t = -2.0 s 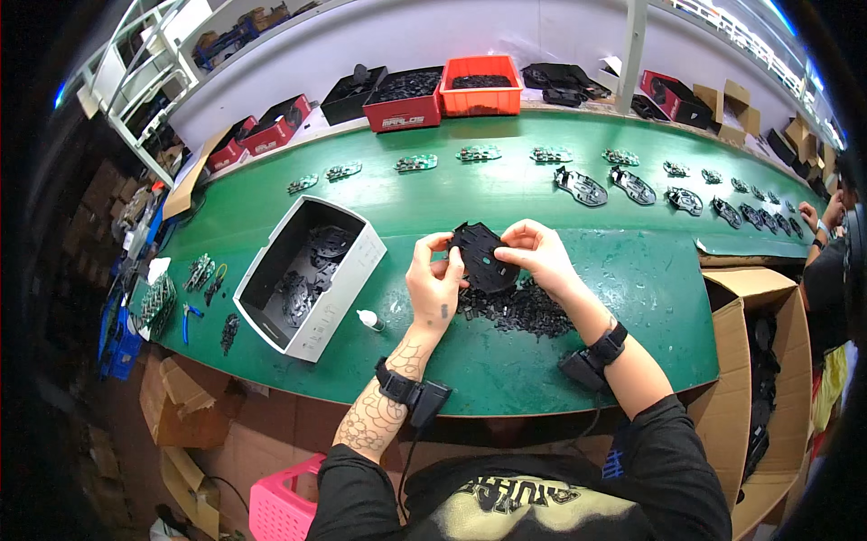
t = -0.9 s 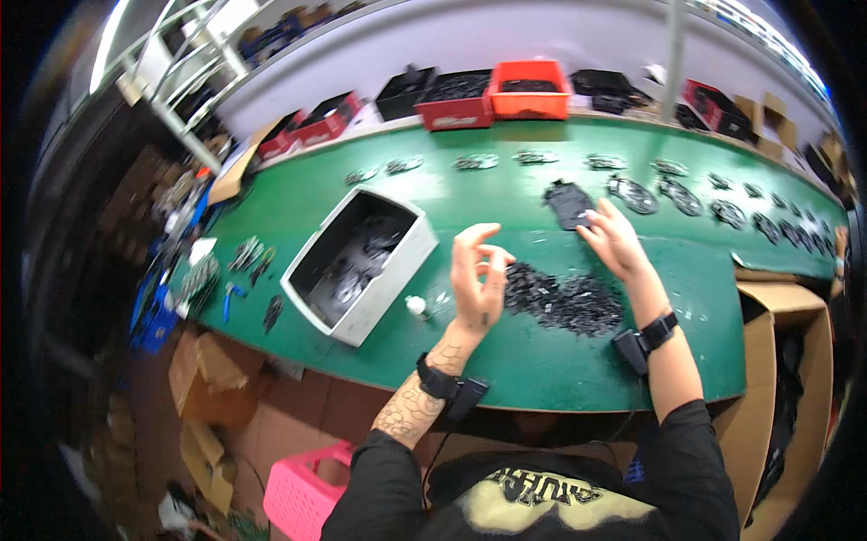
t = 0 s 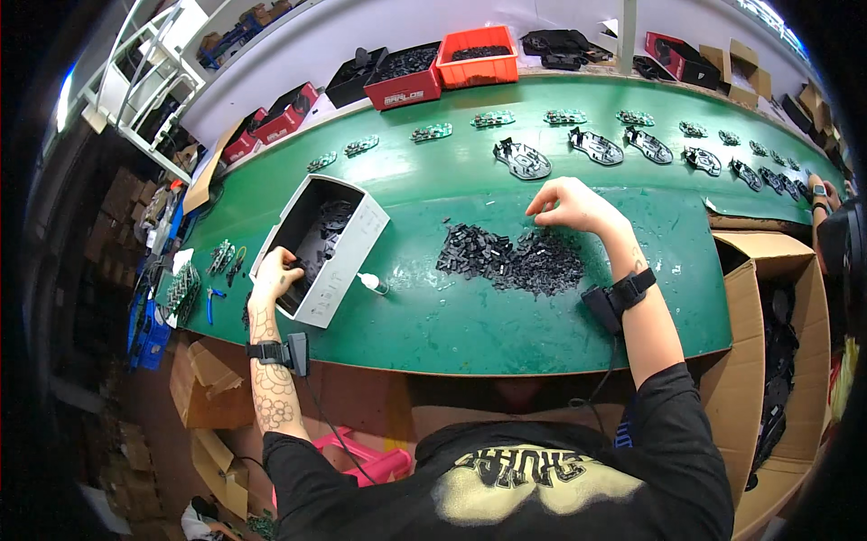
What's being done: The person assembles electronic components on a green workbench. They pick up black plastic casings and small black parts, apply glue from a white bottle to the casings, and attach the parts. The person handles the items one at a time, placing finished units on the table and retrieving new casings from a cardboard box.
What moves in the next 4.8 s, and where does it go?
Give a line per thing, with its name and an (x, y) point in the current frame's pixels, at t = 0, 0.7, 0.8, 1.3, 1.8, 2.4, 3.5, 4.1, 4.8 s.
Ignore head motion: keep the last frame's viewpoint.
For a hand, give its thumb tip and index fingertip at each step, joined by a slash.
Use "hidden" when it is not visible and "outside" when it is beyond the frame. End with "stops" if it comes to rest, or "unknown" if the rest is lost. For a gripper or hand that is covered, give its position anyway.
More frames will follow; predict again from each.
black plastic mouse casing: (306, 264) (456, 229) (462, 230) (468, 236) (484, 212) (469, 167) (484, 166) stops
black plastic mouse casing: hidden hidden hidden hidden hidden hidden (306, 226) (449, 232) (457, 223)
left hand: (299, 273)/(292, 260) (445, 218)/(435, 207) (453, 220)/(442, 208) (464, 230)/(452, 206) (442, 221)/(423, 198) (436, 220)/(425, 199) (288, 226)/(276, 223) (451, 224)/(444, 213) (457, 229)/(442, 201)
right hand: (541, 221)/(534, 213) (498, 210)/(496, 203) (486, 218)/(485, 212) (480, 229)/(472, 215) (506, 200)/(505, 202) (489, 188)/(493, 165) (517, 229)/(516, 223) (477, 228)/(476, 222) (484, 207)/(481, 195)

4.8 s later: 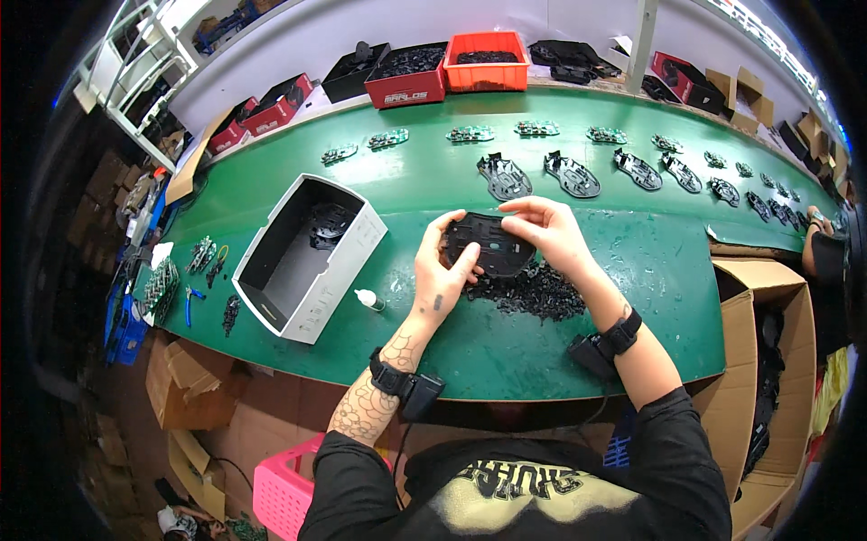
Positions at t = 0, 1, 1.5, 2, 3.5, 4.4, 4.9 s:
black plastic mouse casing: (504, 177) (504, 177) (514, 178) (519, 160) (546, 162) stops
black plastic mouse casing: (489, 245) (441, 167) (459, 168) stops
black plastic mouse casing: hidden hidden hidden hidden (302, 221) (495, 236) (507, 239)
left hand: (477, 246)/(460, 214) (426, 162)/(405, 147) (483, 171)/(482, 171) (488, 166)/(487, 166) (295, 199)/(283, 199) (489, 241)/(478, 220) (497, 246)/(486, 218)
right hand: (507, 224)/(502, 210) (528, 254)/(528, 248) (527, 253)/(528, 248) (528, 253)/(527, 247) (531, 236)/(526, 234) (511, 223)/(511, 217) (515, 228)/(507, 217)

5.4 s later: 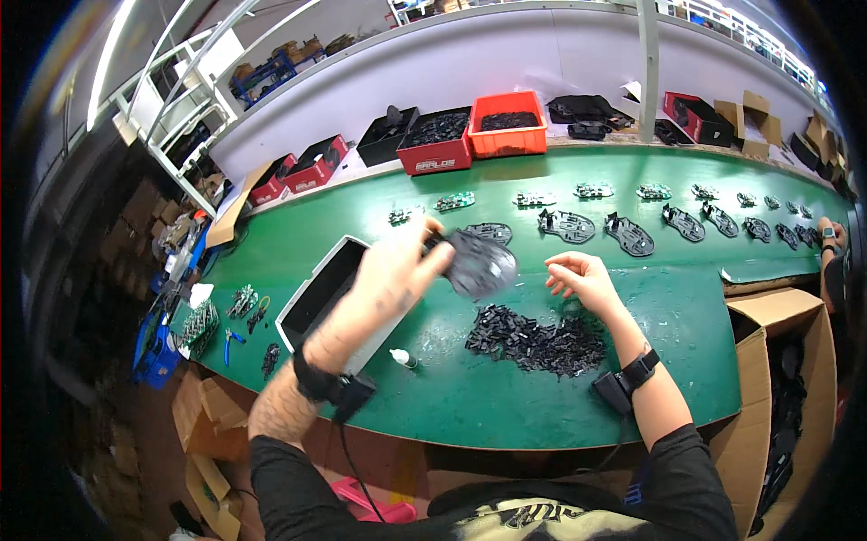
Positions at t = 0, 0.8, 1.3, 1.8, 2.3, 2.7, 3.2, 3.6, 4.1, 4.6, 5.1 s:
black plastic mouse casing: (475, 264) (450, 249) stops
black plastic mouse casing: hidden hidden (341, 325) (320, 341) (321, 351) (336, 331) (539, 310) (529, 311) (531, 309) (527, 308) (519, 308)
left hand: (448, 253)/(433, 234) (376, 227)/(369, 221) (339, 343)/(332, 311) (331, 348)/(309, 329) (321, 355)/(306, 361) (315, 330)/(313, 320) (519, 302)/(508, 290) (524, 304)/(514, 291) (529, 309)/(515, 291) (522, 310)/(507, 292) (513, 308)/(501, 293)
right hand: (549, 271)/(544, 268) (549, 275)/(544, 275) (534, 311)/(533, 305) (524, 302)/(524, 299) (538, 276)/(525, 267) (525, 284)/(513, 274) (548, 258)/(538, 256) (540, 290)/(538, 287) (543, 296)/(532, 282) (535, 299)/(521, 288) (532, 302)/(514, 289)

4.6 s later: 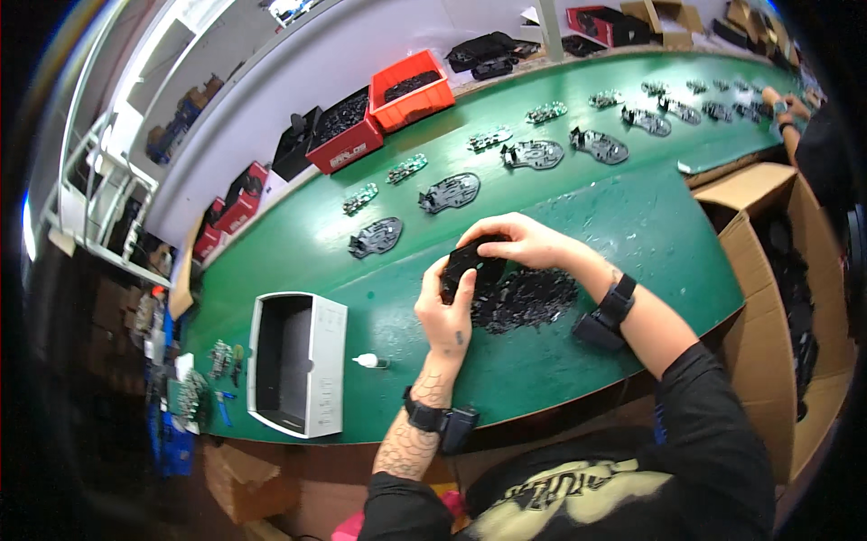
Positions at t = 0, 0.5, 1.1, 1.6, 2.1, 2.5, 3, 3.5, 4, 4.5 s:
black plastic mouse casing: (474, 266) (463, 269) (467, 270) (531, 157) (637, 126) (626, 133) (662, 134) stops
left hand: (469, 271)/(450, 256) (460, 271)/(444, 259) (459, 271)/(446, 261) (437, 271)/(439, 251) (482, 284)/(484, 268) (480, 286)/(484, 274) (479, 283)/(484, 269) (492, 368)/(500, 343) (458, 396)/(450, 383) (456, 398)/(447, 387)
right hand: (481, 255)/(463, 248) (478, 259)/(456, 251) (478, 261)/(455, 253) (543, 147)/(541, 140) (646, 123)/(654, 122) (638, 129)/(648, 129) (753, 179)/(753, 162) (790, 355)/(814, 352) (811, 327)/(822, 327) (799, 322)/(794, 322)

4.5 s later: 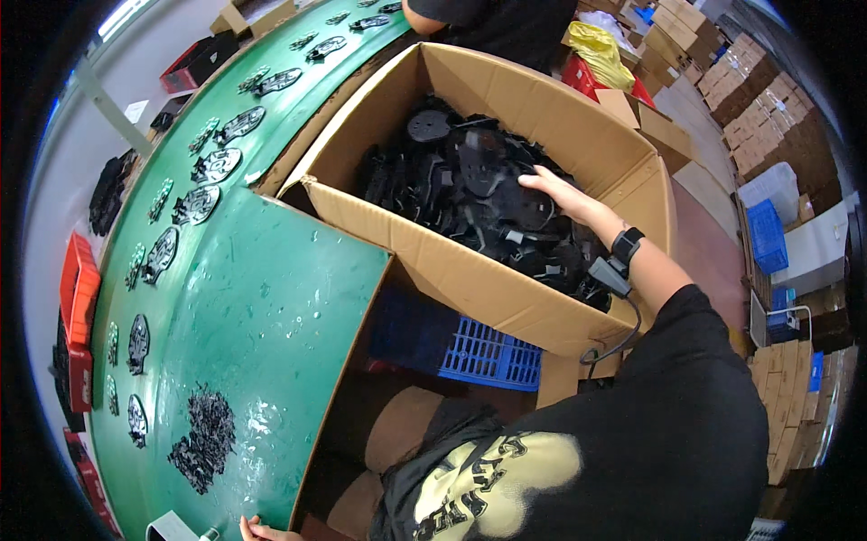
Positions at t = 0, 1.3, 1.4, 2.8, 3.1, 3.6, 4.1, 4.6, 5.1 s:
black plastic mouse casing: hidden hidden hidden hidden (307, 375) (252, 451) (242, 481) (251, 532) (251, 532)
black plastic mouse casing: hidden hidden hidden hidden hidden (261, 436) (271, 356) (271, 503) (248, 504)
black plastic mouse casing: hidden hidden hidden hidden hidden hidden (263, 344) (266, 486) (285, 454)
black plastic mouse casing: hidden hidden hidden hidden hidden hidden hidden (296, 436) (320, 395)
black plastic mouse casing: hidden hidden hidden (631, 77) (323, 419) (244, 469) (255, 370) (274, 526) (304, 491)
left hand: (248, 526)/(244, 518) (242, 511)/(235, 500) (239, 511)/(233, 498) (294, 456)/(242, 427) (304, 499)/(236, 456) (261, 475)/(238, 461) (263, 501)/(249, 509) outside/(258, 539) (279, 513)/(259, 502)
right hand: (525, 176)/(528, 174) (569, 207)/(562, 215) (572, 203)/(565, 210) (648, 104)/(633, 82) (373, 382)/(327, 319) (274, 407)/(252, 399) (301, 306)/(270, 314) (285, 481)/(252, 440) (320, 432)/(281, 419)

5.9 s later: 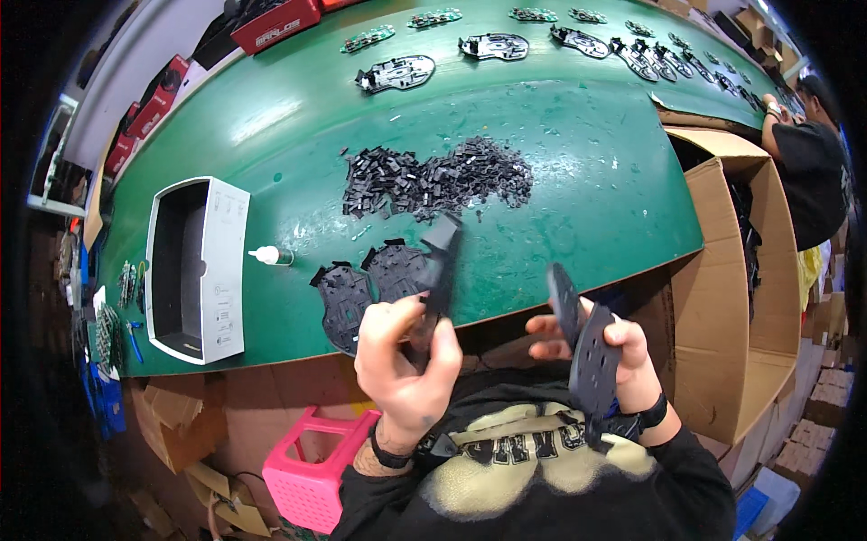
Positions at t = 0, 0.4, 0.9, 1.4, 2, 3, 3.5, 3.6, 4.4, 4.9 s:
black plastic mouse casing: (436, 281) (489, 270) (484, 275) stops
black plastic mouse casing: (565, 306) (570, 288) (565, 317) (573, 252) (550, 258) stops
black plastic mouse casing: hidden hidden hidden (619, 220) (607, 225) (597, 236) stops
black plastic mouse casing: (595, 362) (613, 325) (633, 325) (650, 221) (662, 206) (647, 195) stops
handful of small black parts: hidden hidden hidden hidden hidden (509, 146) (608, 299) (627, 311) hidden hidden
left hand: (455, 326)/(439, 291) (508, 320)/(493, 256) (520, 332)/(536, 300) (570, 290)/(546, 251) (610, 301)/(633, 263) (496, 268)/(532, 255) (616, 260)/(636, 264) (641, 278)/(657, 286) (674, 265)/(670, 270) (663, 289)/(659, 282)
right hand: (616, 331)/(549, 293) (616, 297)/(548, 279) (643, 304)/(588, 287) (651, 239)/(663, 223) (686, 221)/(680, 213) (515, 153)/(513, 143) (646, 277)/(637, 259) (674, 258)/(671, 239) (674, 269)/(672, 251) (676, 239)/(675, 229)

